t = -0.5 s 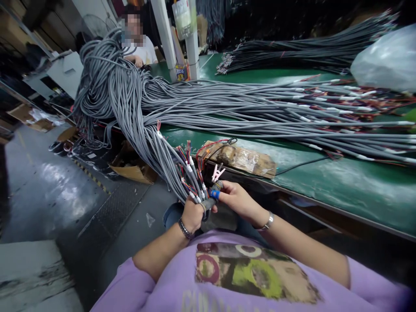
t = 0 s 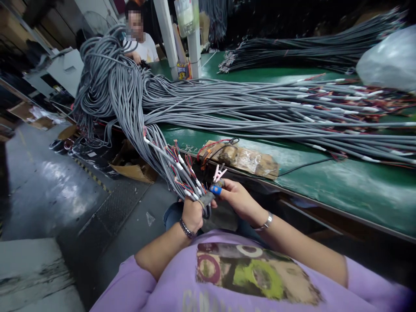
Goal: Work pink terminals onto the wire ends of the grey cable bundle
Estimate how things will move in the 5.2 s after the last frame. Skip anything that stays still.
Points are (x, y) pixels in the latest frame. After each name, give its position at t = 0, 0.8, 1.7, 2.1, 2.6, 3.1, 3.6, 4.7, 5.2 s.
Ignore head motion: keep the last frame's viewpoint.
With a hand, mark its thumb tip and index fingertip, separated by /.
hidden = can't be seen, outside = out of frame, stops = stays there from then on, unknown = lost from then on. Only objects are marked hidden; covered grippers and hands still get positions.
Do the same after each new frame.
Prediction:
left hand: (212, 191)/(212, 200) (212, 192)/(211, 195) (217, 190)/(216, 195) (214, 191)/(214, 203) (209, 189)/(209, 197) (213, 186)/(212, 192) (214, 187)/(214, 191) (211, 191)/(212, 200) (211, 198)/(209, 197)
right hand: (211, 187)/(215, 192) (227, 168)/(221, 178) (227, 163)/(215, 174) (215, 190)/(217, 193) (216, 196)/(221, 199) (218, 173)/(216, 181) (228, 167)/(216, 179) (221, 191)/(220, 194) (221, 176)/(219, 184)

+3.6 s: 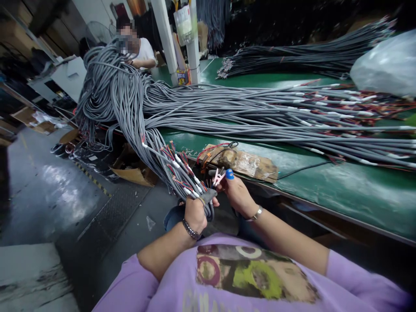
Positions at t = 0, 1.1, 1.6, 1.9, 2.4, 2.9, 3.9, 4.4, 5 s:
left hand: (213, 190)/(214, 194) (211, 194)/(212, 204) (211, 202)/(209, 201) (207, 195)/(205, 193) (211, 192)/(209, 192) (212, 197)/(209, 191) (218, 211)/(215, 206) (205, 198)/(207, 201) (212, 200)/(212, 194)
right hand: (227, 170)/(216, 183) (221, 194)/(220, 197) (220, 180)/(219, 187) (224, 167)/(214, 176) (225, 165)/(215, 174) (225, 179)/(219, 185) (215, 204)/(219, 210) (219, 200)/(216, 200) (209, 209)/(214, 207)

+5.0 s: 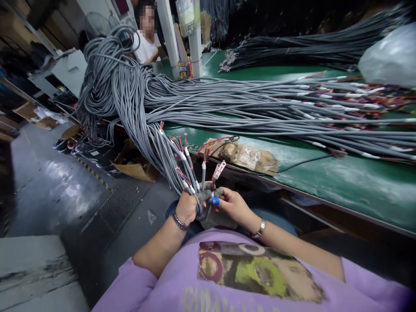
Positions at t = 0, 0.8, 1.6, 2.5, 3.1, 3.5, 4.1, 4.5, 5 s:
left hand: (212, 192)/(213, 186) (220, 198)/(216, 203) (217, 196)/(214, 204) (209, 186)/(207, 190) (216, 193)/(213, 198) (211, 188)/(210, 195) (213, 190)/(210, 197) (214, 192)/(212, 199) (216, 192)/(212, 198)
right hand: (209, 200)/(214, 200) (211, 193)/(217, 196) (213, 188)/(217, 191) (217, 192)/(222, 201) (214, 190)/(218, 194) (213, 188)/(218, 192) (210, 185)/(215, 187) (220, 180)/(223, 182) (218, 183)/(218, 187)

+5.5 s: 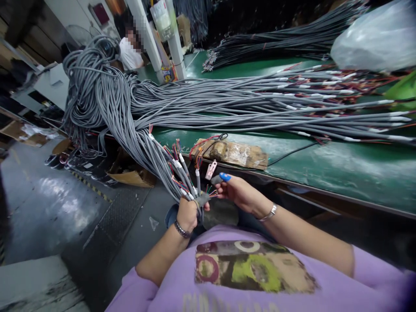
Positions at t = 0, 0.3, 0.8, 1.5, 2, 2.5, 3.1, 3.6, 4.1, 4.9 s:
left hand: (209, 194)/(207, 201) (209, 192)/(207, 201) (206, 193)/(204, 197) (209, 185)/(208, 188) (209, 187)/(207, 191) (207, 187)/(206, 190) (208, 186)/(208, 190) (206, 188)/(205, 192) (208, 185)/(207, 189) (216, 195)/(213, 199)
right hand: (218, 176)/(219, 182) (207, 191)/(210, 193) (218, 173)/(215, 180) (214, 161)/(211, 173) (219, 160)/(211, 171) (216, 164)/(211, 174) (215, 162)/(208, 171) (216, 163)/(211, 169) (215, 162)/(209, 170) (206, 189)/(210, 194)

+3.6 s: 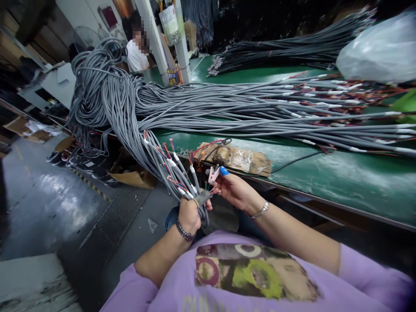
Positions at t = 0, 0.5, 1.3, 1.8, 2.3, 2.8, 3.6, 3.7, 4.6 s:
left hand: (208, 193)/(207, 196) (210, 190)/(210, 193) (219, 200)/(215, 204) (217, 198)/(215, 206) (208, 192)/(208, 199) (207, 193)/(208, 202) (210, 194)/(210, 203) (210, 195)/(210, 204) (204, 194)/(204, 202)
right hand: (219, 167)/(213, 173) (218, 167)/(211, 174) (208, 194)/(212, 198) (211, 194)/(215, 196) (211, 191)/(214, 193) (211, 193)/(214, 194) (210, 190)/(211, 194) (208, 191)/(211, 194) (206, 191)/(212, 196)

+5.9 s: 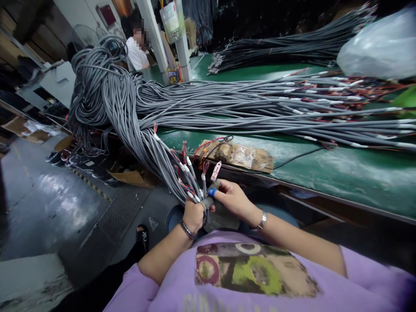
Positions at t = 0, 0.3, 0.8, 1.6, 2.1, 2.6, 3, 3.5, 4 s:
left hand: (215, 195)/(213, 205) (208, 189)/(205, 194) (209, 190)/(208, 194) (213, 187)/(212, 189) (215, 184)/(214, 191) (212, 189)/(210, 193) (213, 182)/(212, 191) (213, 185)/(213, 192) (211, 190)/(211, 197)
right hand: (207, 191)/(213, 194) (215, 197)/(213, 197) (224, 166)/(216, 178) (222, 164)/(215, 171) (221, 163)/(213, 173) (220, 166)/(216, 172) (222, 162)/(209, 173) (223, 161)/(211, 172) (226, 171)/(218, 181)

